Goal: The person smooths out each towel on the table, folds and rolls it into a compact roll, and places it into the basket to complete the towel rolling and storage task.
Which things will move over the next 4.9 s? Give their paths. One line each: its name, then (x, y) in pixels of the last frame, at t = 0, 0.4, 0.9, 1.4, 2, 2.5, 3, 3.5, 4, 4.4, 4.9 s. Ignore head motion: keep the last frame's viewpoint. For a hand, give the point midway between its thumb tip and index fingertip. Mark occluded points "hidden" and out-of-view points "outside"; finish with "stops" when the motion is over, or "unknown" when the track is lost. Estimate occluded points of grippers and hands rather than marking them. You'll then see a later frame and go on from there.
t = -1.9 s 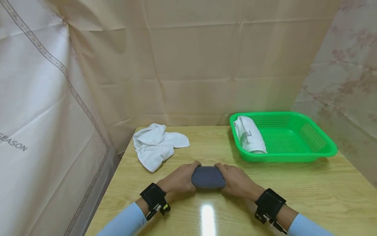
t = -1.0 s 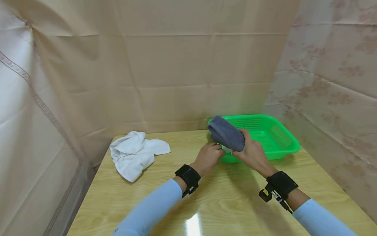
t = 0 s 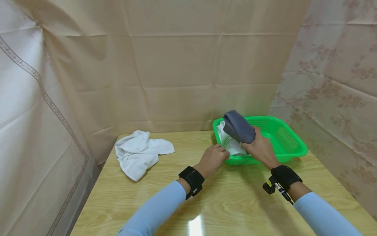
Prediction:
dark gray rolled towel: (239, 127) (244, 125) (251, 126) (252, 126) (253, 128) (254, 129) (253, 129) (251, 130) stops
right hand: (249, 135) (253, 133) (259, 133) (260, 133) (261, 134) (261, 134) (260, 135) (259, 136) (260, 138) stops

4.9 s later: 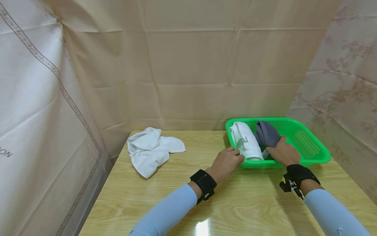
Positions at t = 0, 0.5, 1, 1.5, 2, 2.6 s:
right hand: (277, 143) (277, 144) (277, 144) (276, 145) (274, 146) (269, 144)

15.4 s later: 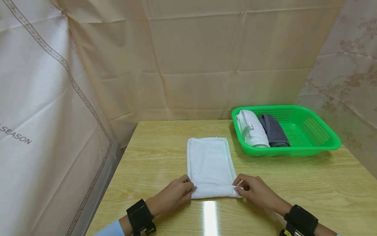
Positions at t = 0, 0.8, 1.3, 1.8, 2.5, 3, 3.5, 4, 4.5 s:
left hand: (195, 192) (195, 196) (195, 193) (196, 187) (197, 191) (195, 186) (195, 186) (196, 188) (194, 183)
right hand: (235, 188) (234, 197) (234, 193) (233, 189) (234, 193) (233, 189) (232, 185) (232, 190) (232, 185)

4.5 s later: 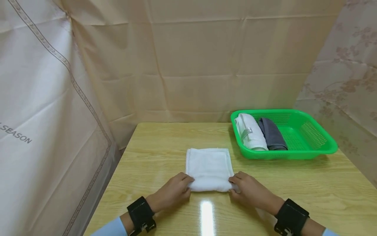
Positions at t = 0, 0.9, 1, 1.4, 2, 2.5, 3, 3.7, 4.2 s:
white towel: (209, 171) (210, 174) (209, 174) (209, 173) (210, 177) stops
right hand: (230, 187) (233, 187) (232, 189) (231, 188) (229, 182) (229, 185) (229, 187) (228, 179) (227, 184)

